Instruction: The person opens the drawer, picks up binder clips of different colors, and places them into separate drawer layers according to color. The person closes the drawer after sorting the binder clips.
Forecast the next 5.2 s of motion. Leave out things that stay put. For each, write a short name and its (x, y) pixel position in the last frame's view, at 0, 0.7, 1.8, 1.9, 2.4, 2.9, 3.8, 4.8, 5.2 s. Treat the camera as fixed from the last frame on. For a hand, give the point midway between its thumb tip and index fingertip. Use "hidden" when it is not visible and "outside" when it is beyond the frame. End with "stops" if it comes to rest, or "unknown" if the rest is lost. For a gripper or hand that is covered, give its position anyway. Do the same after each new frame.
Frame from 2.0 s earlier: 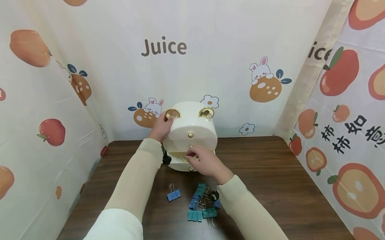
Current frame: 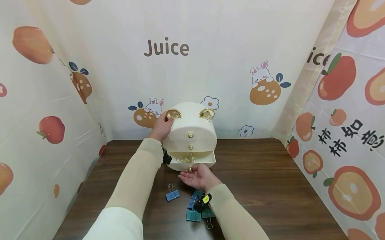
cream bottom drawer with gold knob: (191, 163) (191, 164) (192, 160) (192, 159) (192, 158) (193, 157) (191, 154) stops
right hand: (188, 170) (189, 170) (189, 167) (188, 166) (188, 164) (188, 163) (187, 155) stops

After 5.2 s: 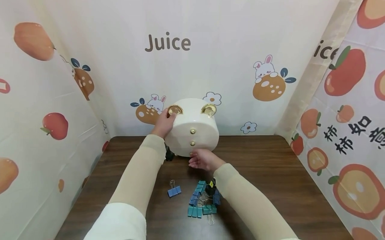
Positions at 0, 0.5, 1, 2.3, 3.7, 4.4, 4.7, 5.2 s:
cream middle drawer with gold knob: (192, 141) (192, 141) (192, 141) (192, 141) (192, 143) (192, 146) (193, 148) (193, 150)
right hand: (191, 155) (198, 156) (211, 157) (190, 146) (188, 148) (188, 154) (190, 157) (191, 160)

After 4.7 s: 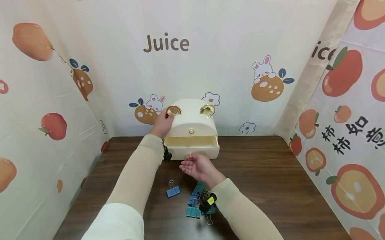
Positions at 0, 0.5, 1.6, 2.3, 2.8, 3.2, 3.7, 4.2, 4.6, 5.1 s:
right hand: (188, 157) (190, 160) (195, 169) (209, 174) (212, 190) (213, 192) (208, 193) (211, 194) (214, 200) (215, 196)

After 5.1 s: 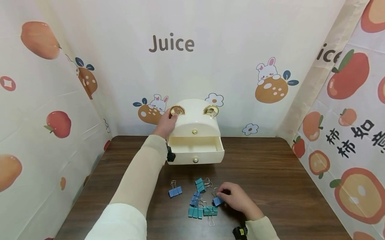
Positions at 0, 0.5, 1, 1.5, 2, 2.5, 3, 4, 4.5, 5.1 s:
blue binder clip: (218, 200) (222, 194) (225, 186) (225, 175) (216, 163) (207, 143) (194, 145) (184, 150) stops
right hand: (217, 196) (223, 189) (227, 181) (226, 169) (218, 157) (210, 138) (195, 140) (187, 149) (187, 150) (182, 147)

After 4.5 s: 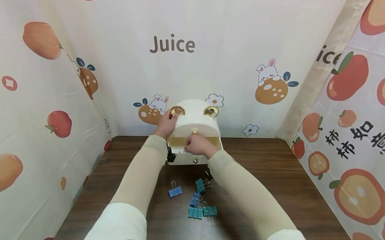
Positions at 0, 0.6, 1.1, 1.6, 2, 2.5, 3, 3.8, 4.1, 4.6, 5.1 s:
right hand: (187, 150) (182, 148) (178, 142) (172, 155) (168, 170) (167, 183) (167, 192) (176, 193) (175, 197) (175, 201) (173, 191)

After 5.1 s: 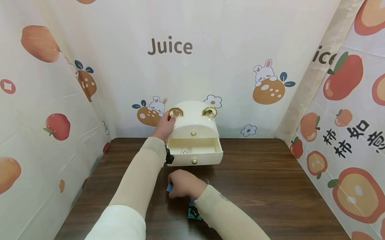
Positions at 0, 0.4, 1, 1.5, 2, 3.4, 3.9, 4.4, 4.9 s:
blue binder clip: (170, 188) (173, 181) (190, 153) (199, 138) (200, 140) (194, 150) stops
right hand: (172, 192) (177, 185) (188, 158) (198, 143) (198, 144) (195, 146) (201, 150) (207, 177) (205, 207)

